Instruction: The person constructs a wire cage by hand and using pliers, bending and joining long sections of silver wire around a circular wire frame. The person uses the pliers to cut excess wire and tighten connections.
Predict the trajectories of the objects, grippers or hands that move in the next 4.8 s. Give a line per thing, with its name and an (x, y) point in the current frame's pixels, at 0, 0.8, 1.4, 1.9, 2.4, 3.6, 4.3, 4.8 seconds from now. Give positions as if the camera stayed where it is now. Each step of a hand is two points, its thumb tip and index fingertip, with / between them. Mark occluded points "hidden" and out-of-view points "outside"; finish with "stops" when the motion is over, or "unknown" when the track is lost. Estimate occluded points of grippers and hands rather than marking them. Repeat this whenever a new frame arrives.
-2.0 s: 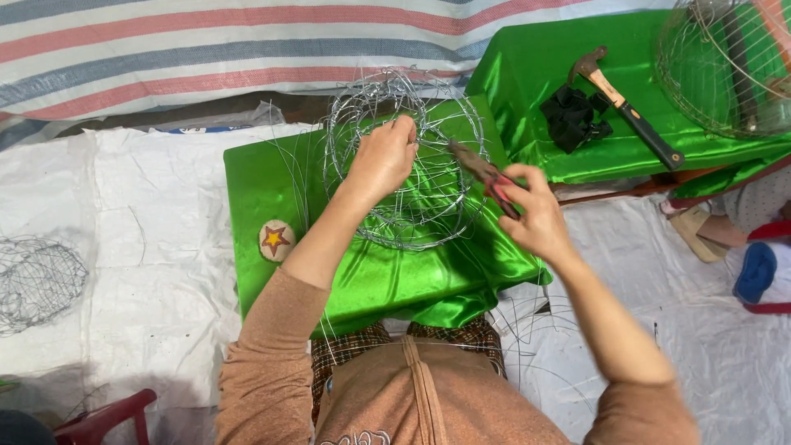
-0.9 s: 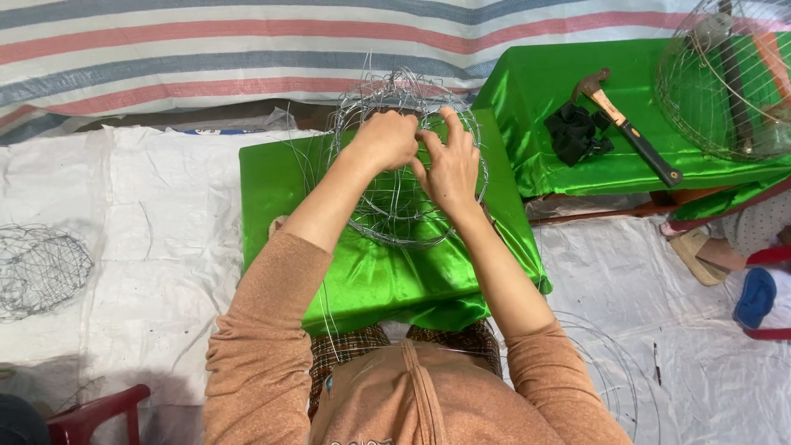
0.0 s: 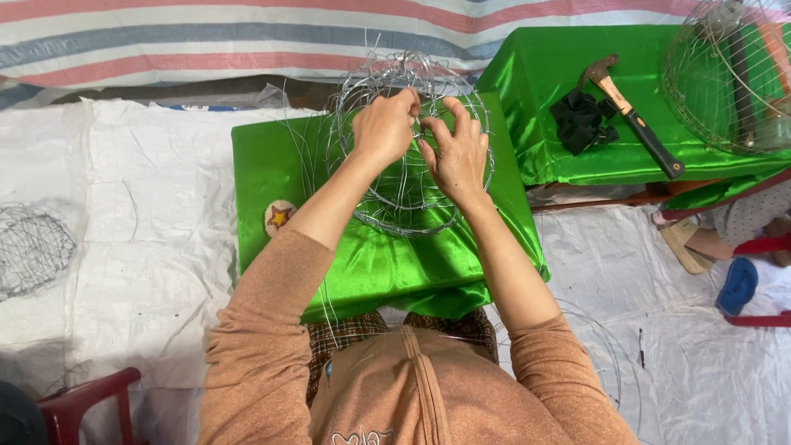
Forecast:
silver wire cage frame: (409, 146) (408, 146) (417, 144) (425, 143) stops
left hand: (414, 123)/(418, 120) (394, 229)/(381, 190) (392, 216)/(391, 193) (402, 247)/(395, 236) (398, 242)/(396, 235) (416, 237)/(414, 236) (414, 234)/(415, 232) (396, 232)/(401, 227)
right hand: (424, 141)/(426, 127) (405, 225)/(415, 210) (421, 218)/(423, 209) (439, 254)/(434, 250) (410, 244)/(422, 233) (414, 230)/(410, 223) (433, 246)/(430, 238) (462, 227)/(456, 219)

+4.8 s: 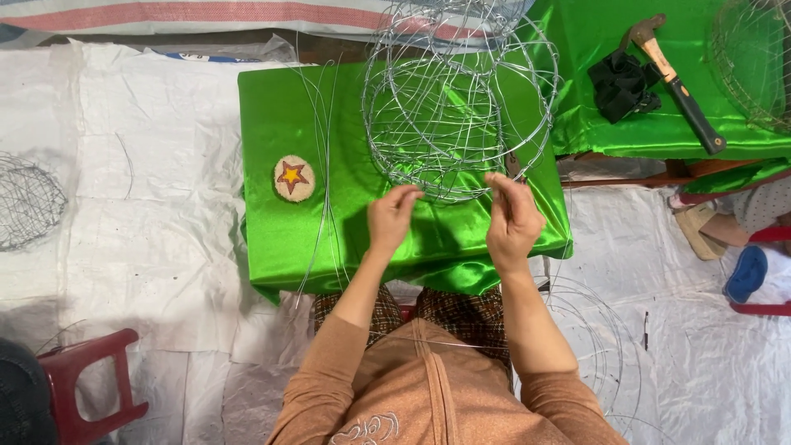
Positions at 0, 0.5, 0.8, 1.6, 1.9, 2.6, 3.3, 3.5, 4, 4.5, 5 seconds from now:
silver wire cage frame: (459, 94) (458, 95) (456, 96) (456, 95) (455, 90) (455, 81) (459, 81) (458, 84) (458, 88) (456, 89) (452, 76)
left hand: (417, 195)/(422, 189) (418, 202)/(420, 196) (417, 201)/(416, 195) (425, 192)/(424, 195) (425, 191)/(425, 193) (454, 140)/(446, 122) (460, 130)/(453, 114) (458, 129)/(453, 113) (457, 127)/(451, 110) (458, 126)/(451, 110) (411, 179)/(419, 176)
right hand: (495, 189)/(490, 179) (473, 224)/(472, 213) (437, 209)/(447, 195) (436, 206)/(437, 204) (440, 202)/(444, 193) (473, 149)/(481, 137) (487, 170)/(493, 160) (463, 196)/(466, 188) (446, 187)/(457, 182) (444, 197)/(451, 184) (455, 177)/(459, 168)

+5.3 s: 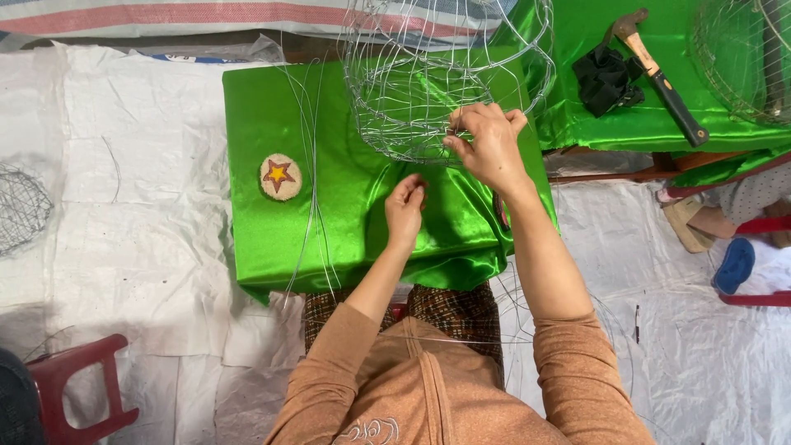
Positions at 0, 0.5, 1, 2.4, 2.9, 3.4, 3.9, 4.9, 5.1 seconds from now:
silver wire cage frame: (442, 64) (446, 63) (457, 67) stops
left hand: (421, 190)/(420, 177) (434, 164)/(436, 139) (446, 152)/(453, 129) (456, 150)/(458, 136) (458, 149)/(457, 135) (453, 140)/(456, 128) (456, 142)/(460, 128) (461, 145)/(453, 142) (459, 145)/(452, 129)
right hand: (445, 141)/(452, 133) (464, 115)/(469, 103) (465, 148)/(477, 139) (482, 145)/(481, 132) (472, 147)/(474, 140) (475, 138)/(465, 135) (464, 144)/(471, 135) (473, 146)/(469, 140) (474, 149)/(467, 137)

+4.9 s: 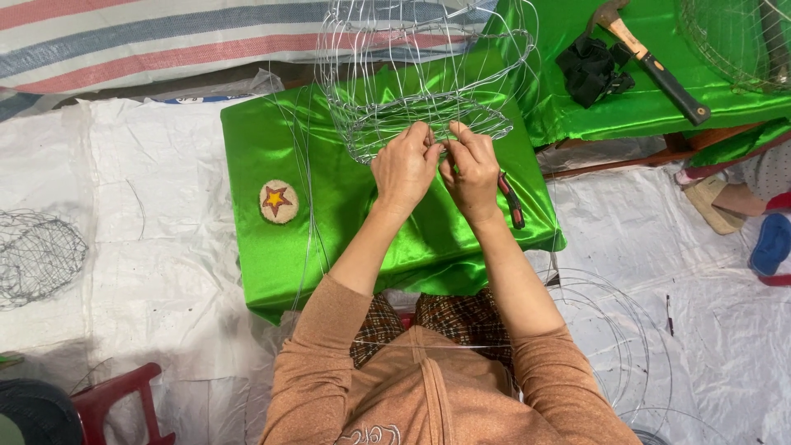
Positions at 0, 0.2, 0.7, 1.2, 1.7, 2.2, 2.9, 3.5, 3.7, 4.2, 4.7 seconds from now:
left hand: (438, 147)/(429, 145) (435, 147)/(426, 133) (426, 145)/(420, 108) (399, 74)/(396, 40) (431, 78)/(423, 47) (452, 92)/(440, 57) (433, 141)/(436, 139) (428, 164)/(432, 158) (424, 148)/(427, 153) (422, 140)/(420, 142) (419, 151)/(420, 153)
right hand: (450, 147)/(445, 141) (451, 150)/(442, 139) (449, 156)/(430, 134) (442, 158)/(433, 130) (437, 158)/(430, 147) (452, 135)/(456, 145) (452, 138)/(443, 112) (444, 134)/(433, 113) (436, 124)/(433, 111) (506, 204)/(517, 196) (495, 217)/(501, 214)

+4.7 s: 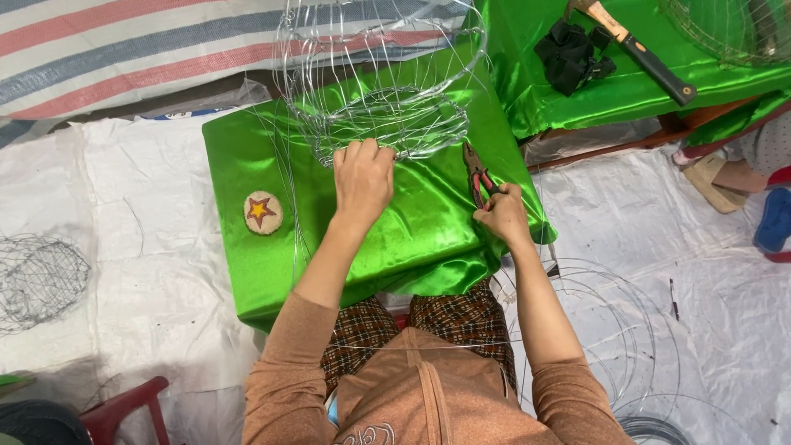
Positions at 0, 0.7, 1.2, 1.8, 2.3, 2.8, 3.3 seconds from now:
silver wire cage frame: (383, 74) (379, 120) (383, 133) (385, 142) (388, 146) (389, 145) (395, 147)
red-handled pliers: (480, 179) (468, 265) (415, 236) (401, 290) (384, 286) (426, 273) (411, 251)
left hand: (387, 156)/(389, 159) (375, 219)/(381, 204) (376, 246)/(385, 233) (360, 243)/(355, 236) (374, 247)/(362, 239) (369, 241)/(368, 239) (375, 244)/(373, 240)
right hand: (477, 215)/(483, 211) (479, 302)/(481, 297) (451, 271)/(453, 256) (418, 322)/(420, 316) (395, 314)/(396, 307) (447, 316)/(450, 303) (462, 276)/(457, 267)

